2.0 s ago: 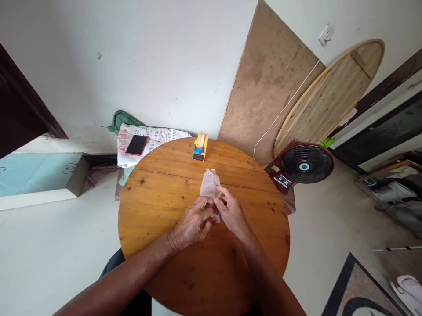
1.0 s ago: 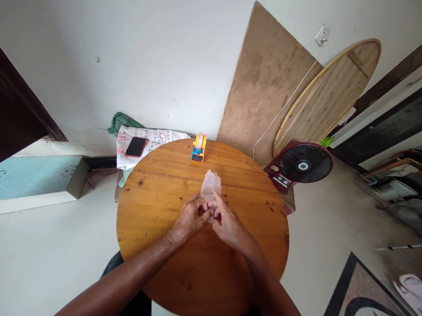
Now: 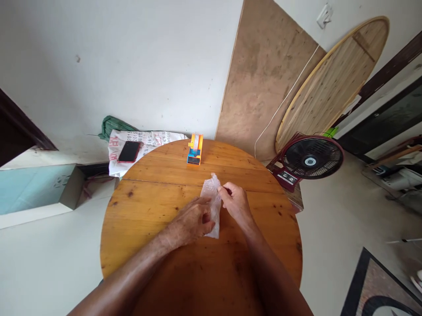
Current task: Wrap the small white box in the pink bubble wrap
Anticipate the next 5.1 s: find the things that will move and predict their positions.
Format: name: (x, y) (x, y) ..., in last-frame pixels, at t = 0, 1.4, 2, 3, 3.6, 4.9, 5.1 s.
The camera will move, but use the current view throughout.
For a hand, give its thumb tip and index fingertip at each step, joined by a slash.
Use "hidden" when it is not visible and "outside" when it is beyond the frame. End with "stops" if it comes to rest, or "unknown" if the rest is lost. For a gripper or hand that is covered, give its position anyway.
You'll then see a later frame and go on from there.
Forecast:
pink bubble wrap sheet: (212, 204) (213, 203) (213, 205) (212, 203) (209, 209) (208, 232) (207, 231)
left hand: (209, 224)/(206, 228) (208, 224)/(218, 218) (209, 224)/(217, 219) (210, 222)/(215, 220) (205, 218)/(197, 203) (196, 241)/(208, 215) (193, 239)/(208, 216)

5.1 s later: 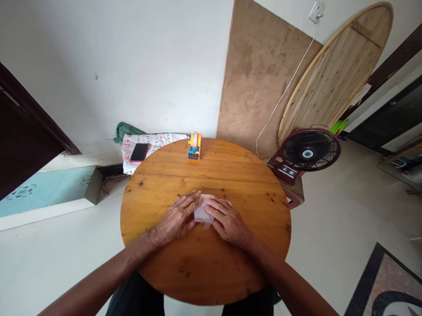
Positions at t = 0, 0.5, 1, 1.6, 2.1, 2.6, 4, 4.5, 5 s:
pink bubble wrap sheet: (204, 211) (208, 201) (213, 194) (212, 194) (212, 195) (213, 195) (212, 197) (211, 198) (209, 196)
left hand: (193, 218)/(204, 199) (207, 203)/(209, 195) (215, 189)/(219, 188) (215, 195)/(217, 188) (216, 194)/(218, 188) (215, 194)/(217, 187) (216, 196)/(218, 188) (213, 195)/(216, 188) (211, 188)/(216, 186)
right hand: (215, 221)/(204, 209) (213, 210)/(208, 194) (216, 192)/(214, 185) (214, 198)/(212, 185) (215, 198)/(213, 186) (214, 200)/(214, 187) (216, 199)/(212, 191) (216, 199)/(211, 188) (218, 202)/(212, 190)

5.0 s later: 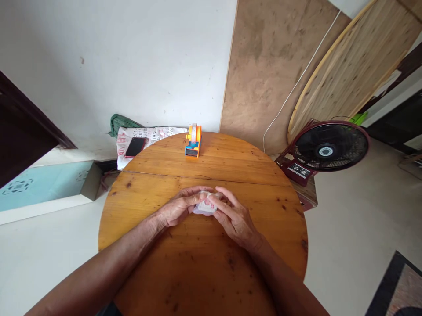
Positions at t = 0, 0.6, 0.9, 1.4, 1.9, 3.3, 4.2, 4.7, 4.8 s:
left hand: (208, 195)/(215, 191) (206, 191)/(211, 188) (203, 189)/(209, 185) (207, 196)/(213, 190) (209, 198)/(212, 193) (211, 201)/(212, 195) (208, 198)/(209, 191) stops
right hand: (217, 212)/(209, 197) (211, 219)/(206, 199) (212, 219)/(208, 199) (211, 215)/(215, 188) (214, 213)/(213, 198) (214, 215)/(210, 200) (217, 215)/(211, 205) (223, 209)/(219, 199) (220, 212)/(215, 201)

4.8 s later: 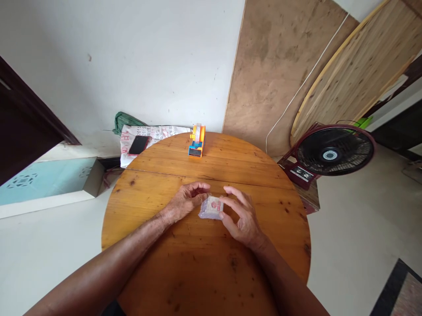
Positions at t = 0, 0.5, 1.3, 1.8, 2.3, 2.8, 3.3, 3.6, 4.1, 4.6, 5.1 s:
pink bubble wrap sheet: (212, 208) (211, 208) (212, 207) (211, 207) (214, 212) (214, 212) (215, 213) (218, 216) (220, 219) (215, 218) (215, 213)
small white box with red logo: (214, 207) (213, 208) (214, 207) (213, 207) (214, 212) (215, 212) (216, 213) (215, 223) (214, 228) (217, 226) (221, 223)
left hand: (212, 196)/(210, 190) (213, 198)/(212, 190) (204, 188)/(202, 186) (212, 202)/(211, 193) (215, 209)/(216, 198) (216, 208)/(217, 199) (216, 212)/(217, 199) (218, 215)/(220, 201) (215, 206)/(217, 200) (213, 200)/(218, 200) (213, 201)/(218, 198)
right hand: (224, 213)/(219, 202) (221, 212)/(218, 200) (226, 203)/(226, 188) (217, 217)/(217, 191) (221, 208)/(221, 202) (218, 212)/(217, 205) (228, 204)/(223, 205) (238, 195)/(233, 197) (248, 186)/(242, 187) (246, 186)/(243, 184) (222, 205)/(223, 207)

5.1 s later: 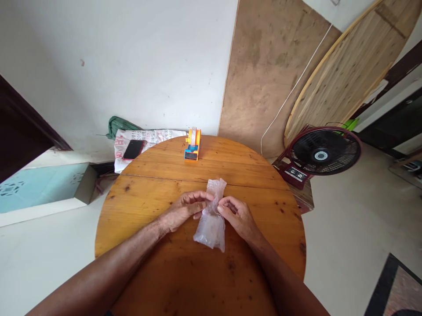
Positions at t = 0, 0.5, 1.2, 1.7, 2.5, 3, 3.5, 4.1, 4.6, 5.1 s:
pink bubble wrap sheet: (212, 216) (218, 204) (220, 199) (220, 196) (214, 203) (215, 214) (214, 213) (207, 209) (215, 212) (209, 205)
small white box with red logo: (218, 226) (221, 223) (216, 209) (216, 209) (216, 209) (216, 209) (216, 209) (217, 208) (258, 209) (263, 209)
left hand: (209, 204)/(214, 200) (204, 193)/(205, 192) (207, 202)/(210, 195) (205, 200)/(208, 202) (207, 253)/(207, 257) (220, 254)/(225, 257) (214, 259)/(236, 250) (218, 259)/(239, 253) (214, 256)/(236, 251) (219, 255)/(238, 254)
right hand: (219, 208)/(219, 209) (228, 196)/(228, 204) (236, 190)/(233, 196) (240, 189)/(238, 195) (245, 192)/(243, 193) (245, 196)/(242, 195) (248, 194)/(248, 198) (217, 217)/(211, 196) (263, 214)/(260, 199) (211, 218)/(205, 208)

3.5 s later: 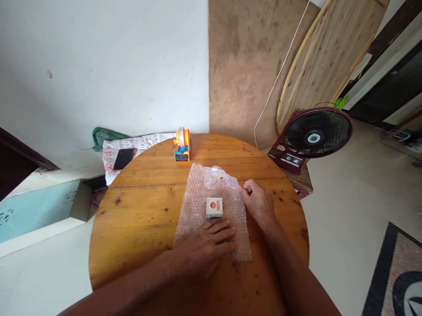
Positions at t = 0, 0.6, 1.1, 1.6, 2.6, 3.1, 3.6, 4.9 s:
pink bubble wrap sheet: (212, 213) (204, 210) (212, 212) (205, 206) (211, 210) stops
small white box with red logo: (214, 208) (213, 208) (256, 203) (262, 202) stops
left hand: (217, 260)/(238, 247) (221, 260)/(241, 251) (216, 257)/(238, 249) (221, 256)/(240, 251) (209, 221)/(199, 193) (208, 215)/(196, 200) (209, 221)/(205, 195) (196, 206)/(196, 196)
right hand: (245, 189)/(245, 192) (214, 218)/(205, 197) (262, 207)/(257, 192) (208, 219)/(202, 210) (221, 197)/(223, 181) (227, 190)/(228, 179) (229, 192)/(227, 180) (223, 194)/(227, 180)

